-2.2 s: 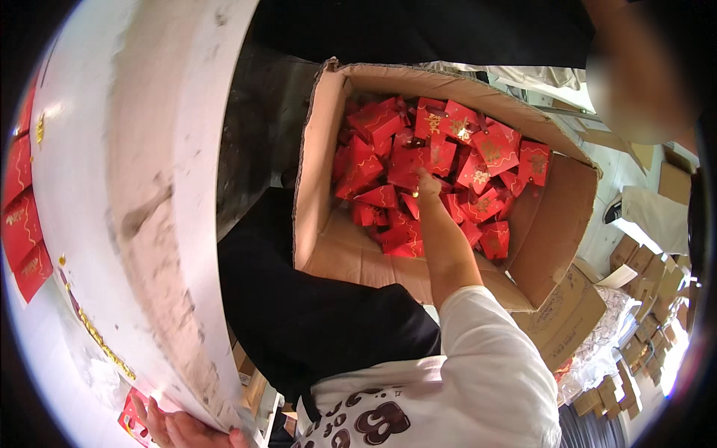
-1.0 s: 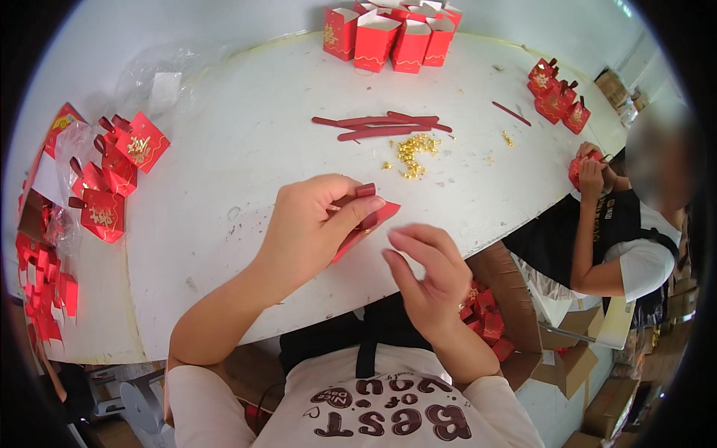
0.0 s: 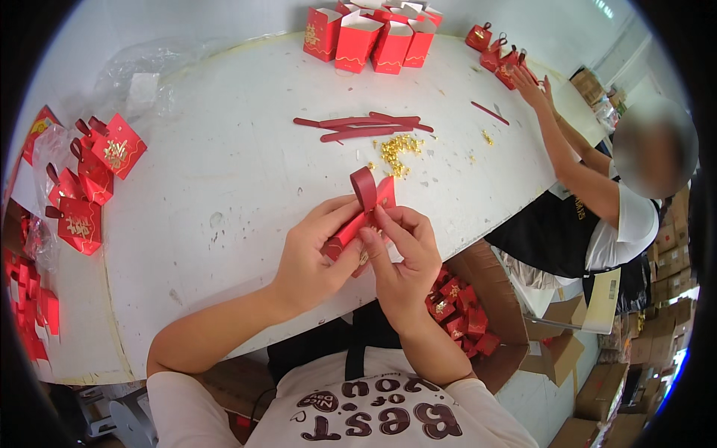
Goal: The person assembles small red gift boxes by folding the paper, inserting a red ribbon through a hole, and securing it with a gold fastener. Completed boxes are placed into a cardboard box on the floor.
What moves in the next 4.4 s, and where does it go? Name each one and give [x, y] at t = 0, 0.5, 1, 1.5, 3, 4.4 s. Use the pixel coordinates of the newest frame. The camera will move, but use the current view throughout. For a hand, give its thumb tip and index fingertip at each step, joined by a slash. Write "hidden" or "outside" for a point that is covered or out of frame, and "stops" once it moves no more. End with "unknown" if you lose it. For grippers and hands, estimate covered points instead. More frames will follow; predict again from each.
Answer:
red paper gift box with gold print: [361, 226] [360, 227] [355, 231] [353, 253] [349, 247] [349, 261]
dark red ribbon strip: [364, 188] [364, 193] [370, 194] [381, 233] [372, 246] [302, 265]
small gold fastener: hidden hidden hidden [362, 239] [424, 226] [345, 255]
left hand: [359, 239]/[365, 202] [358, 241]/[362, 205] [356, 247]/[366, 209] [342, 242]/[352, 223] [347, 232]/[354, 226] [329, 249]/[318, 199]
right hand: [365, 231]/[376, 209] [370, 221]/[371, 216] [374, 214]/[373, 210] [375, 231]/[370, 226] [419, 236]/[423, 223] [345, 262]/[352, 245]

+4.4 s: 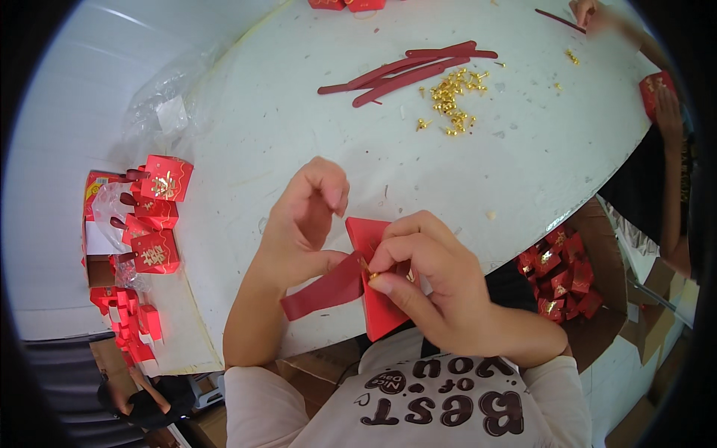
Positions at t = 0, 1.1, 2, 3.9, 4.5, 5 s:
red paper gift box with gold print: [381, 280] [301, 232] [301, 230] [339, 246] [339, 241] [339, 249]
dark red ribbon strip: [325, 290] [300, 213] [309, 218] [365, 314] [347, 320] [352, 322]
small gold fastener: [373, 276] [320, 255] [335, 266] [368, 224] [344, 253] [355, 253]
left hand: [359, 264]/[339, 202] [285, 215]/[293, 192] [297, 283]/[253, 266] [327, 257]/[320, 234] [331, 260]/[317, 237] [331, 263]/[324, 239]
right hand: [377, 281]/[378, 264] [329, 263]/[326, 250] [338, 279]/[334, 264] [377, 240]/[368, 238] [360, 262]/[344, 258] [367, 260]/[355, 250]

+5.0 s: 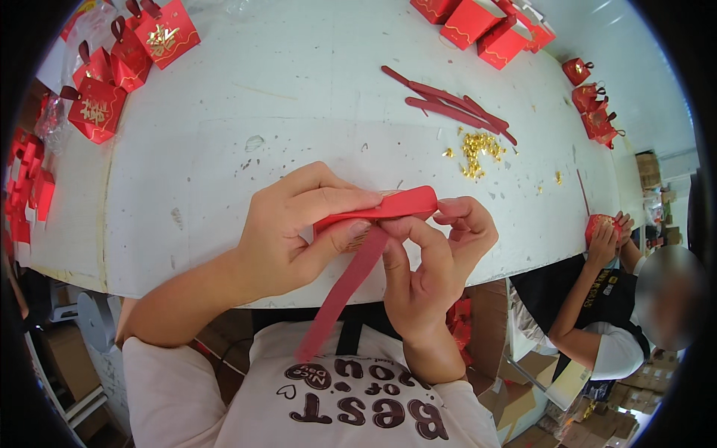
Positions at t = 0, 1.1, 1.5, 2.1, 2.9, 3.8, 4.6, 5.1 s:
red paper gift box with gold print: [375, 213] [373, 234] [373, 231] [376, 227] [373, 236] [383, 240] [377, 234] [373, 238]
dark red ribbon strip: [341, 291] [407, 296] [360, 295] [352, 311] [377, 316] [445, 197] [405, 182] [453, 255]
small gold fastener: [379, 223] [414, 241] [386, 232] [380, 238] [381, 241] hidden hidden hidden
left hand: [352, 221]/[370, 195] [349, 225]/[362, 217] [355, 227]/[377, 213] [349, 234]/[368, 226] [353, 258]/[363, 244] [370, 257]/[371, 247] [368, 262]/[373, 251] [372, 272]/[372, 263]
right hand: [379, 235]/[391, 221] [407, 248]/[415, 238] [390, 247]/[393, 236] [386, 253]/[397, 241] [386, 262]/[397, 253] [415, 219]/[444, 205] [397, 217]/[415, 126] [441, 231]/[430, 211]

